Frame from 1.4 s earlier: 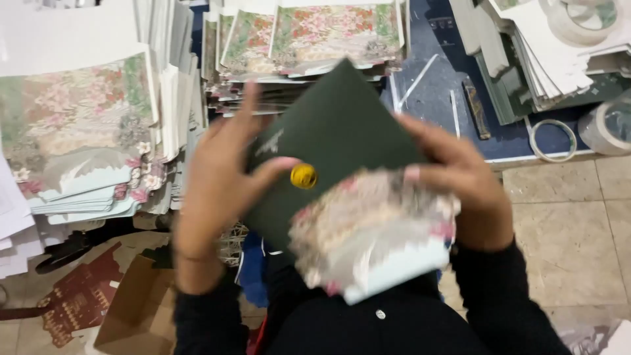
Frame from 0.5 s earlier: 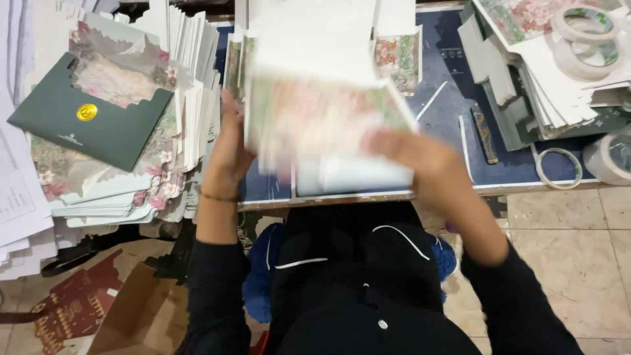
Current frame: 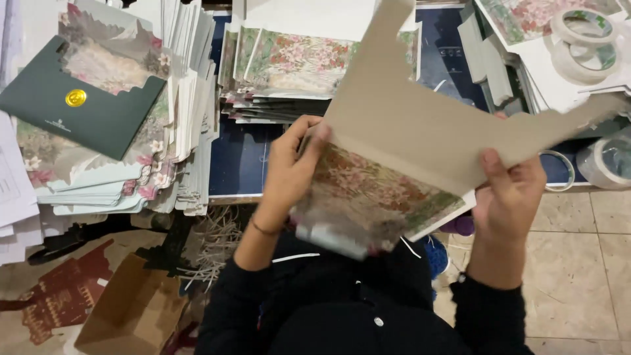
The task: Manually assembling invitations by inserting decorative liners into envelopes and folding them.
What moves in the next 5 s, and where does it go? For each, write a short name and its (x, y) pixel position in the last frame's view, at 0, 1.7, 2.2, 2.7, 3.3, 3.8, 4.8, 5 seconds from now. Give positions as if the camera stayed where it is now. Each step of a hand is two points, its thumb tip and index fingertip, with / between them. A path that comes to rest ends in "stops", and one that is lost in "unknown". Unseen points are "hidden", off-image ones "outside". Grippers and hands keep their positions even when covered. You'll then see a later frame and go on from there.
green envelope with floral liner: (404, 158) (447, 195) (423, 229) (404, 237) (424, 220) (430, 221) (445, 205) (449, 192)
left hand: (326, 130)/(332, 136) (353, 184)/(359, 161) (396, 185)/(395, 175) (411, 199)/(406, 182) (384, 219)/(391, 194) (391, 230)/(398, 203) (374, 245)/(393, 207) (377, 249)/(385, 197)
right hand: (488, 152)/(503, 123) (540, 218)/(563, 193) (433, 180)/(417, 168) (427, 190)/(426, 182) (481, 166)/(480, 164) (481, 178)/(494, 168) (413, 229)/(397, 226) (405, 227)/(398, 217)

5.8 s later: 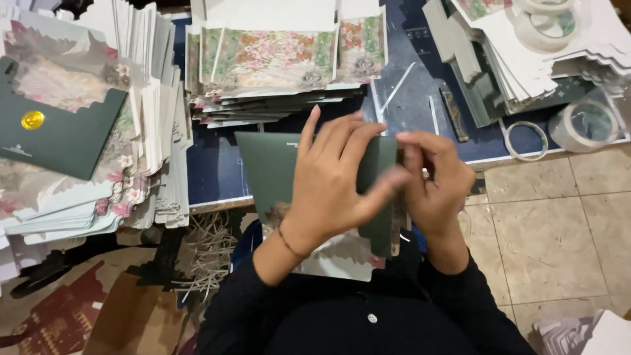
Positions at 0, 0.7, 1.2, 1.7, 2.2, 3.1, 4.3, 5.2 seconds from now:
green envelope with floral liner: (320, 197) (358, 185) (342, 204) (324, 198) (361, 203) (323, 207) (377, 156) (328, 157)
left hand: (393, 164)/(383, 131) (413, 195)/(400, 164) (388, 183)/(371, 153) (365, 177)/(353, 144) (388, 200)/(380, 167) (356, 182)/(354, 151) (388, 179)/(409, 145) (336, 161)/(350, 117)
right hand: (413, 145)/(405, 136) (423, 171)/(414, 160) (385, 190)/(394, 150) (381, 222)/(385, 186) (386, 195)/(382, 178) (389, 227)/(392, 198) (409, 203)/(429, 145) (378, 187)/(370, 131)

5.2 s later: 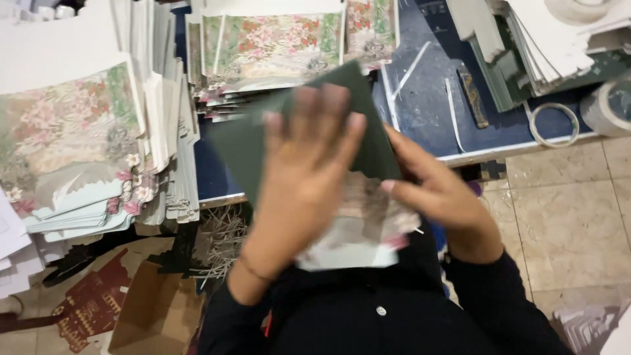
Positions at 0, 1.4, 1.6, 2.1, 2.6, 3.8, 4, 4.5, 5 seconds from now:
green envelope with floral liner: (317, 168) (59, 129) stops
green envelope with floral liner: (280, 39) (347, 140) (366, 146) (385, 162) (380, 199) (386, 230) (427, 194) (436, 195) (426, 173)
left hand: (339, 157)/(351, 112) (270, 130)/(279, 118) (275, 115)/(287, 130) (297, 150)/(302, 135) (347, 174)/(351, 157) (379, 209)/(379, 179) (373, 221)/(370, 192) (367, 227)/(374, 207) (361, 211)/(371, 187)
right hand: (383, 184)/(374, 124) (434, 111)/(458, 54) (460, 95)/(481, 61) (506, 121)/(525, 89) (483, 226)/(450, 171) (428, 164)/(428, 158) (505, 123)/(500, 114) (484, 146)/(514, 121) (387, 198)/(406, 176)

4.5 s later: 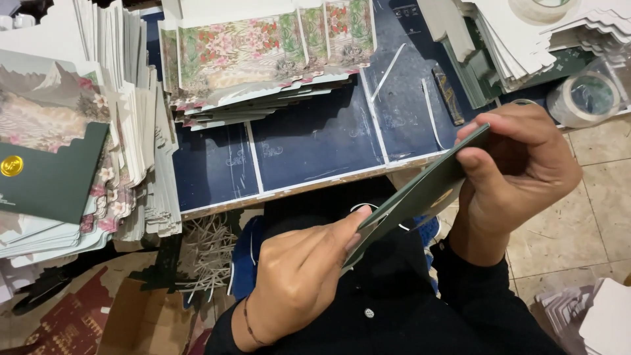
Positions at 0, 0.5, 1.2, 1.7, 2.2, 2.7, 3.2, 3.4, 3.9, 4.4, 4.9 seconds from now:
green envelope with floral liner: (419, 197) (410, 175) (414, 163) (361, 164) (318, 194) (319, 217) (312, 227) (306, 220) (314, 225) (337, 232) (317, 222)
left hand: (354, 232)/(359, 211) (347, 216)/(355, 192) (351, 219)/(338, 172) (284, 166)/(257, 122) (394, 175)/(376, 141) (379, 193)/(360, 168) (377, 189)/(350, 160) (349, 175)/(328, 145) (338, 168)/(342, 149) (375, 196)/(374, 181) (318, 170)/(323, 154)
right hand: (462, 146)/(488, 121) (372, 202)/(390, 179) (367, 221)/(350, 190) (474, 105)/(475, 84) (398, 149)/(395, 142) (396, 178)/(383, 156) (377, 196)/(378, 145) (369, 221)/(375, 180) (376, 221)/(381, 189) (380, 196)/(378, 176) (384, 223)/(374, 195)

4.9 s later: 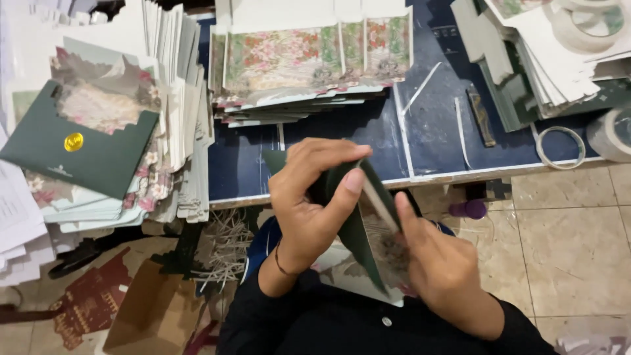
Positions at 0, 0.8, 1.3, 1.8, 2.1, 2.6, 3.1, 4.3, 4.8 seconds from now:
green envelope with floral liner: (345, 219) (341, 224) (336, 197) (337, 173) (339, 177) (335, 176) (329, 168) (84, 114) (84, 114)
green envelope with floral liner: (282, 49) (282, 49) (282, 49) (282, 49) (282, 49) (282, 49) (282, 49) (293, 83) (343, 142)
left hand: (356, 168)/(361, 154) (368, 166)/(375, 151) (394, 210)/(394, 161) (404, 194)/(426, 167) (397, 196)/(420, 169) (399, 194)/(418, 169) (389, 197)/(414, 163) (164, 137)/(156, 125) (272, 138)/(276, 121)
right hand: (408, 230)/(402, 201) (414, 241)/(405, 213) (427, 224)/(425, 173) (422, 207)/(432, 169) (423, 209)/(424, 171) (422, 210)/(422, 171) (401, 247)/(408, 166) (319, 117)/(322, 110) (416, 154)/(432, 107)

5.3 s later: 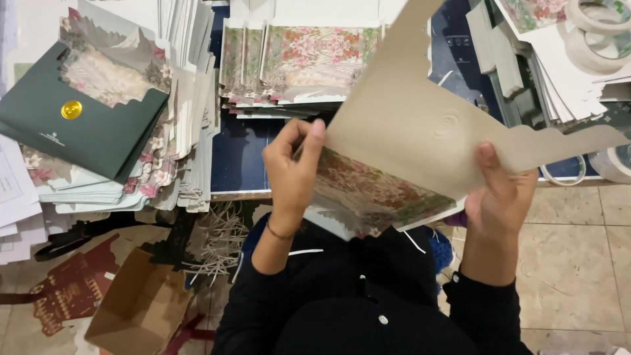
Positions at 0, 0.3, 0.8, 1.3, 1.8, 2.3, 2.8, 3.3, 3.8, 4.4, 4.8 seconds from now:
green envelope with floral liner: (404, 163) (418, 179) (421, 215) (407, 234) (421, 228) (439, 216) (442, 215) (453, 209) (436, 179) (412, 178) (381, 186)
left hand: (319, 126)/(317, 152) (333, 157)/(340, 150) (368, 175)/(373, 159) (396, 196)/(398, 183) (407, 212)/(412, 184) (384, 219)/(395, 200) (391, 239)/(402, 215) (387, 230)/(399, 209) (371, 208)/(382, 179) (346, 208)/(350, 170) (307, 176)/(286, 135)
right hand: (484, 146)/(501, 124) (518, 158)/(536, 133) (507, 223)/(449, 209) (426, 183)/(420, 172) (457, 178)/(455, 169) (482, 162)/(487, 151) (472, 178)/(490, 158) (482, 159)/(504, 142) (390, 217)/(397, 181) (440, 173)/(449, 148) (478, 141)/(475, 123)

